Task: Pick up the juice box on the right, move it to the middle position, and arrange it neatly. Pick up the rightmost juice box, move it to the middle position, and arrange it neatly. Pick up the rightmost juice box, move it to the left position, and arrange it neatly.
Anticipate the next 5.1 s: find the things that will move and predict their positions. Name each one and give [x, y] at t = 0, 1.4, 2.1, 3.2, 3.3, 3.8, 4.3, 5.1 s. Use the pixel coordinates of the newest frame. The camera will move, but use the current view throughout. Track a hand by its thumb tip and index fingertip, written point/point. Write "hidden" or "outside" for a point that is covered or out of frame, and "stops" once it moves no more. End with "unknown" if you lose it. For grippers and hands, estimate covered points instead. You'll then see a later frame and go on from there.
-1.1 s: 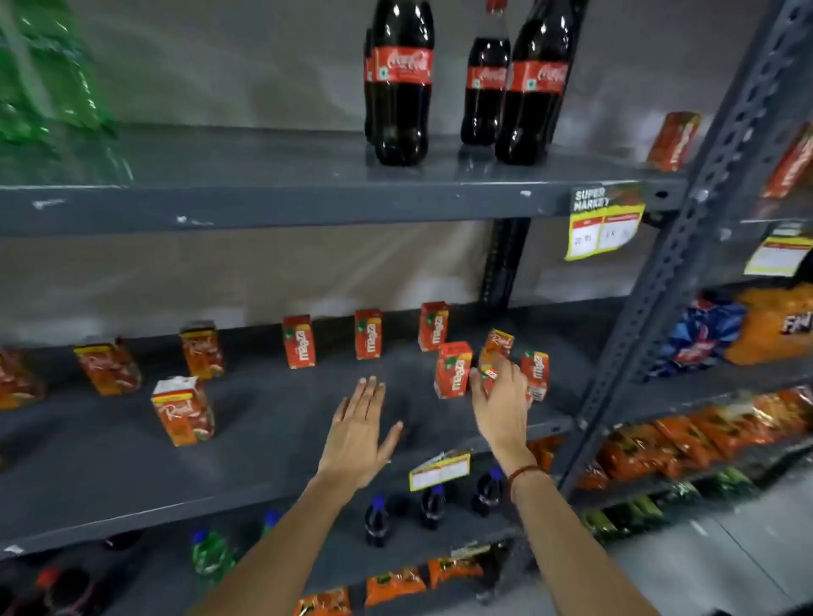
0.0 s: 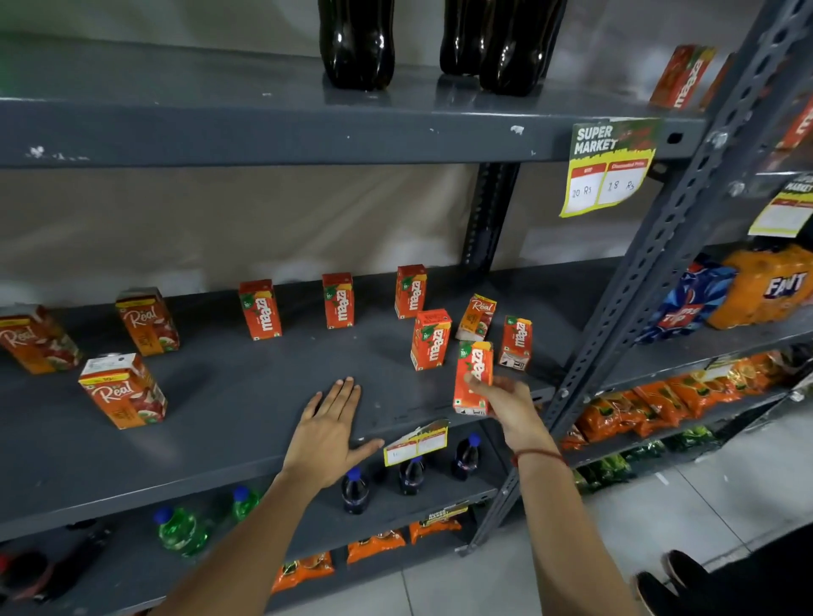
red Maaza juice box: [473, 377] [361, 348] stops
red Maaza juice box: [516, 343] [516, 343] [499, 353] [284, 367] stops
orange Real juice box: [476, 319] [476, 319] [476, 319] [476, 319] [476, 319] [476, 319] [472, 318] [359, 383]
left hand: [383, 435]/[354, 382] [361, 444]/[325, 393] [363, 443]/[325, 387] [278, 444]/[250, 412] [279, 444]/[250, 416] [277, 444]/[250, 416] [277, 440]/[250, 413] [234, 458]/[219, 420]
right hand: [461, 378]/[473, 381] [492, 336]/[497, 331] [483, 346]/[507, 356] [282, 400]/[298, 367] [301, 406]/[314, 380] [492, 325]/[489, 345] [450, 320]/[479, 322] [328, 404]/[348, 383]

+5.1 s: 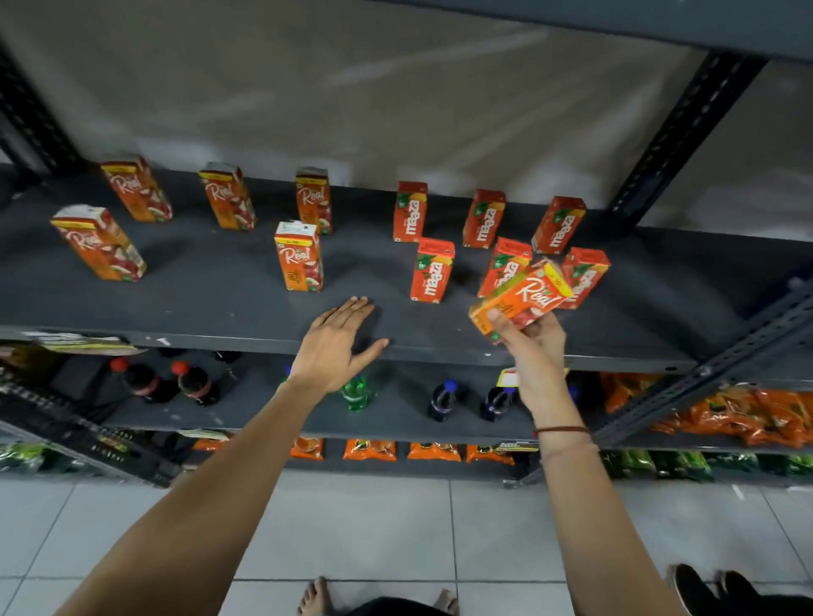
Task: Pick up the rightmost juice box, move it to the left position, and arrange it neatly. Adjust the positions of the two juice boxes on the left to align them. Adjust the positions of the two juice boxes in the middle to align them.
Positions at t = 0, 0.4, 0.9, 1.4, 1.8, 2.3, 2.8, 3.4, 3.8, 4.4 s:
orange Real juice box: [522, 300] [280, 284] [225, 257] [224, 261] [219, 255] stops
left hand: [385, 338]/[369, 303] [227, 332]/[219, 312] [201, 311]/[196, 306] [233, 295]/[215, 260] [226, 288]/[220, 256] [226, 287]/[220, 257] [221, 295]/[198, 270] [411, 311]/[396, 278] [437, 304]/[425, 274] [421, 302]/[412, 276]
right hand: [486, 312]/[505, 298] [254, 312]/[281, 280] [214, 282]/[240, 252] [297, 303]/[327, 267] [290, 290]/[309, 263] [290, 291]/[308, 265] [328, 306]/[343, 286] [494, 307]/[524, 291] [487, 302]/[505, 275] [479, 306]/[491, 278]

